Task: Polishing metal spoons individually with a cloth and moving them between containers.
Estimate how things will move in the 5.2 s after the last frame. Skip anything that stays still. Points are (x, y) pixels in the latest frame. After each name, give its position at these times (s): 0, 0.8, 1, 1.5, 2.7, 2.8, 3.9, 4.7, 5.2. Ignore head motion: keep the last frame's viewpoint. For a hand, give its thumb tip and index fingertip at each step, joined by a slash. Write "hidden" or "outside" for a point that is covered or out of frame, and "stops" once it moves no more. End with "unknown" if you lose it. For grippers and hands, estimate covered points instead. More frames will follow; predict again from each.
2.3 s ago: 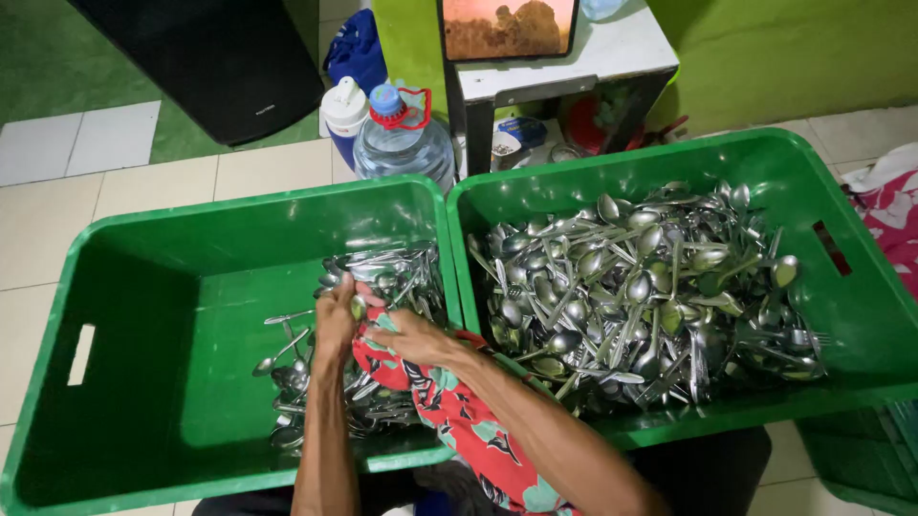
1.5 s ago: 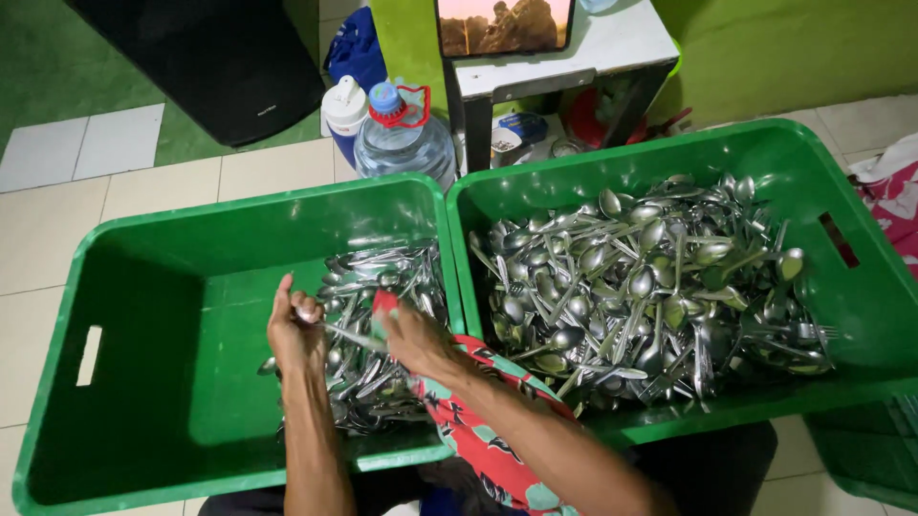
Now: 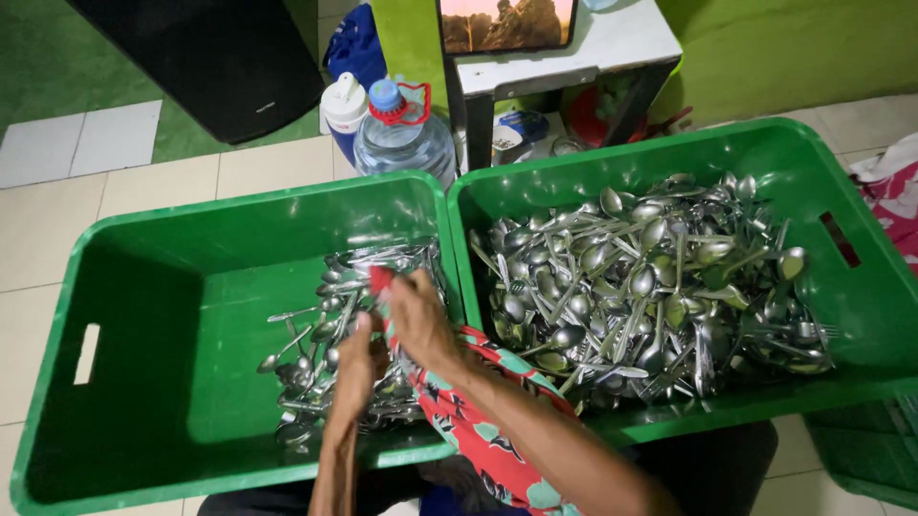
red floral cloth: (473, 409) (489, 420) (493, 417) (492, 409) (497, 427) (490, 430) (487, 418) (476, 413) (485, 420)
metal spoon: (376, 312) (394, 325) (376, 328) (335, 333) hidden hidden hidden hidden hidden
left hand: (367, 319)/(393, 333) (376, 296)/(383, 276) (351, 295)/(372, 275) (300, 286)/(298, 281) (533, 203)/(494, 118) (446, 218)/(449, 175) (428, 297)/(425, 302) (367, 313)/(358, 308) (374, 323)/(372, 319)
right hand: (392, 302)/(390, 302) (401, 293)/(402, 265) (386, 313)/(368, 288) (361, 367)/(369, 350) (363, 366)/(378, 341) (364, 368)/(378, 354) (398, 408)/(405, 403) (395, 413)/(403, 405) (399, 391)/(390, 385)

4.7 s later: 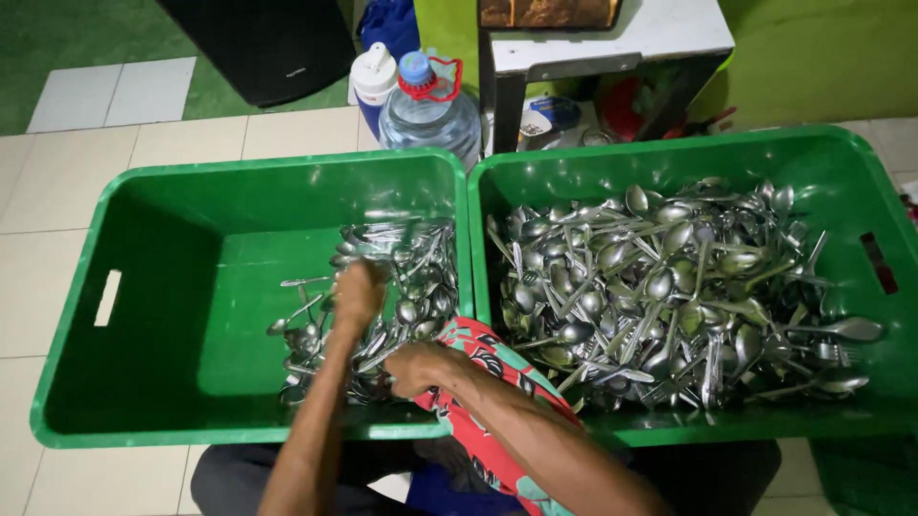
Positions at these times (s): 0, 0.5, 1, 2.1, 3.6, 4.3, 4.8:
red floral cloth: (480, 401) (489, 409) (467, 354) (478, 359) (484, 412) (493, 416) (483, 401)
metal spoon: hidden hidden (360, 239) (386, 233) (399, 280) (395, 277) (390, 270)
left hand: (381, 289)/(374, 283) (387, 300)/(386, 296) (349, 279)/(355, 272) (365, 274)/(379, 269) (388, 295)/(399, 307) (382, 296)/(394, 306) (378, 296)/(389, 307)
right hand: (400, 392)/(409, 384) (406, 370)/(398, 363) (442, 245)/(458, 226) (452, 229)/(473, 221) (411, 253)/(412, 241) (411, 264)/(403, 254) (436, 234)/(434, 215)

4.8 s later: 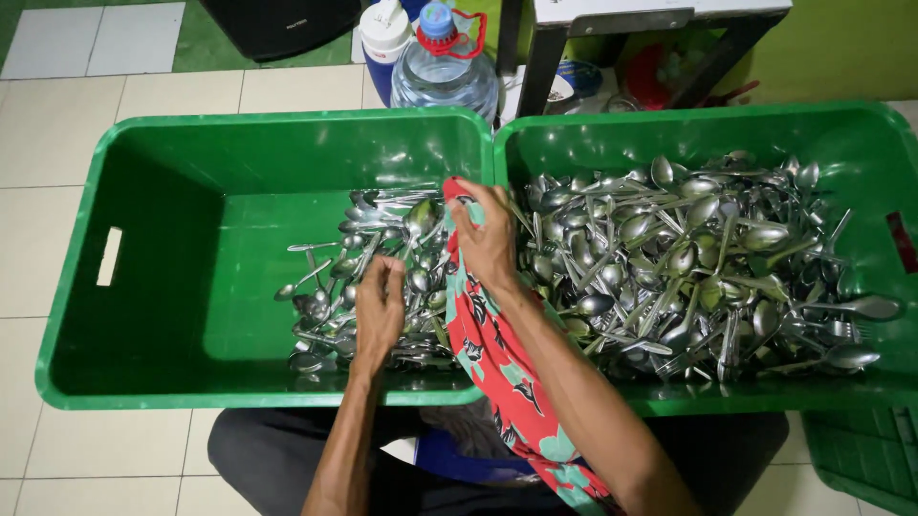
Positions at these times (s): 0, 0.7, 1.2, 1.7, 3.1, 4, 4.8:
red floral cloth: (505, 376) (507, 382) (508, 385) (502, 364) (494, 352) (502, 388) (510, 391)
left hand: (398, 267)/(409, 279) (405, 279)/(408, 287) (397, 267)/(408, 278) (398, 269)/(408, 282) (390, 290)/(403, 309) (399, 283)/(425, 289) (384, 289)/(403, 296)
right hand: (459, 204)/(458, 184) (446, 220)/(436, 203) (447, 220)/(439, 203) (471, 199)/(473, 187) (470, 204)/(474, 189) (418, 259)/(404, 238) (418, 250)/(406, 235)

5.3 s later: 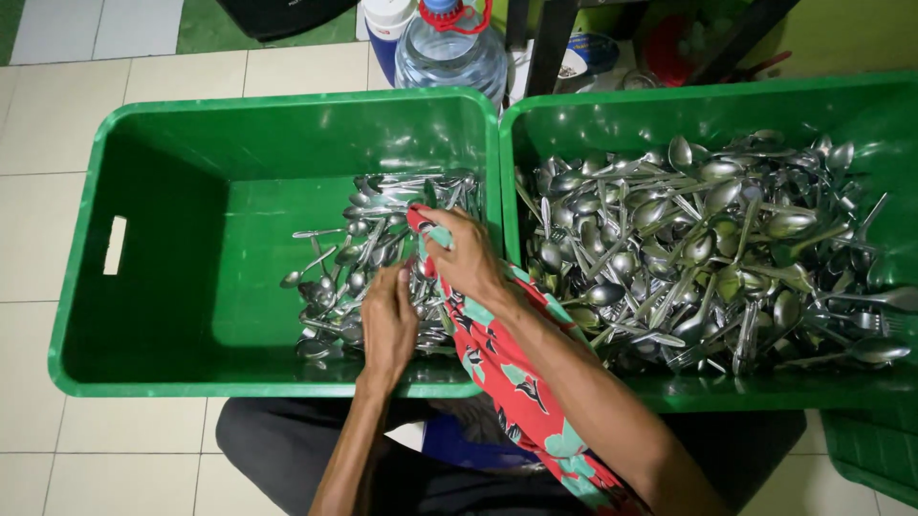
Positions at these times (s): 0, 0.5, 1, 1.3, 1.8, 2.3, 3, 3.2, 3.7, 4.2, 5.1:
red floral cloth: (509, 373) (511, 373) (505, 377) (502, 374) (516, 374) (506, 387) (499, 359) (495, 343) (493, 359) (502, 364) (498, 357)
metal spoon: (419, 236) (404, 229) (416, 224) (419, 218) (430, 215) (409, 243) (381, 289) (371, 305) (433, 202) (432, 205) (308, 244)
left hand: (401, 273)/(413, 268) (407, 280)/(423, 271) (403, 285)/(407, 293) (428, 275)/(434, 289) (411, 275)/(430, 285) (378, 272)/(394, 284) (304, 265)/(310, 267) (350, 233)/(339, 252) (415, 231)/(432, 237) (446, 297)/(435, 327) (297, 237)/(295, 242)
right hand: (429, 244)/(417, 216) (423, 244)/(409, 220) (405, 248)/(412, 222) (418, 235)/(426, 213) (432, 226)/(421, 210) (412, 251)/(396, 231) (440, 202)/(439, 194) (428, 209)/(440, 202) (433, 218)/(432, 212) (437, 203)/(433, 204) (456, 204)/(453, 193)

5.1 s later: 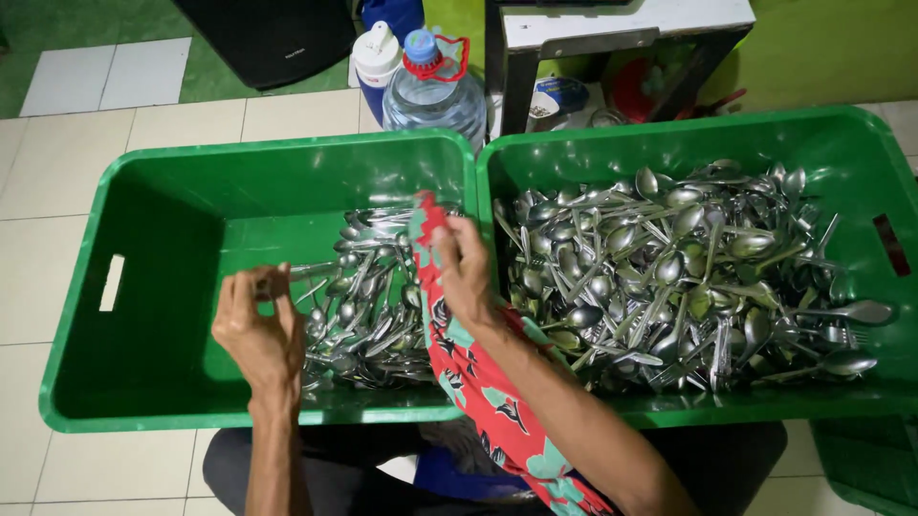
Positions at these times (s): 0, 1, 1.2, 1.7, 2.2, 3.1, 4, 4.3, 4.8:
red floral cloth: (480, 380) (484, 392) (479, 389) (496, 402) (474, 376) (490, 403) (487, 373) (488, 380) (492, 387)
metal spoon: (294, 274) (336, 305) (376, 294) (352, 303) (393, 288) (368, 256) (417, 285) (411, 248) (421, 250)
left hand: (283, 267)/(281, 273) (264, 226)/(315, 230) (323, 234)/(362, 254) (286, 246)/(313, 257) (336, 221)/(375, 233) (336, 231)/(360, 226) (411, 248)/(416, 239) (417, 238)/(390, 205) (424, 242)/(431, 230)
right hand: (435, 233)/(434, 223) (377, 295)/(381, 293) (412, 259)/(402, 236) (398, 343)/(388, 336) (421, 248)/(397, 254) (398, 302)/(404, 317) (458, 212)/(458, 208) (412, 248)/(411, 216) (415, 241)/(413, 239)

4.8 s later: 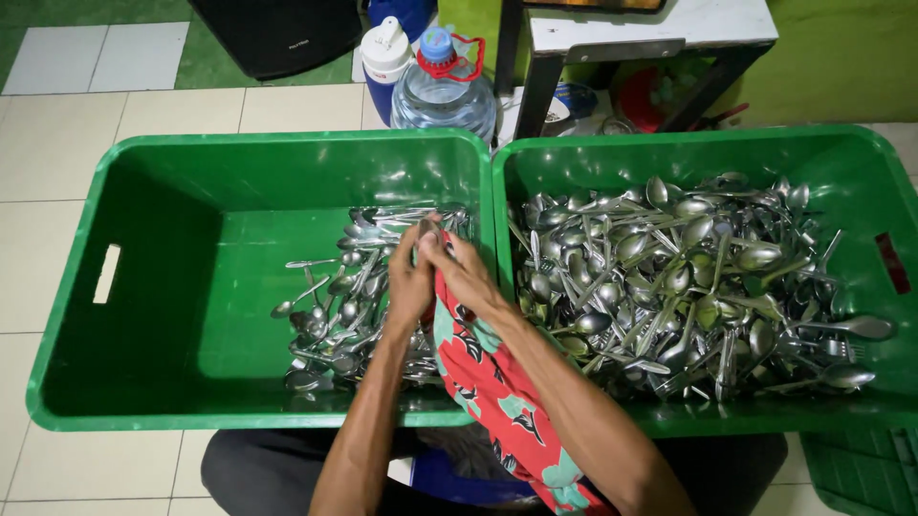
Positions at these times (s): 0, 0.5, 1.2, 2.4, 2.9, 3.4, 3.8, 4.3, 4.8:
red floral cloth: (495, 384) (495, 394) (492, 398) (489, 398) (499, 389) (496, 396) (499, 398) (506, 413) (486, 377)
metal spoon: (429, 244) (407, 254) hidden (355, 281) (345, 288) (334, 296) (297, 269) hidden hidden
left hand: (433, 236)/(441, 224) (379, 222)/(406, 213) (391, 229)/(421, 225) (325, 248)/(310, 228) (348, 233)/(378, 224) (258, 232)/(279, 241) (192, 238)/(212, 240) (574, 191)/(578, 177) (341, 242)/(340, 237)
right hand: (424, 235)/(420, 233) (412, 281)/(420, 291) (412, 267)/(406, 240) (413, 283)/(415, 302) (382, 300)/(372, 269) (394, 293)/(392, 279) (365, 318)/(388, 335) (388, 340)/(401, 336) (413, 274)/(397, 250)

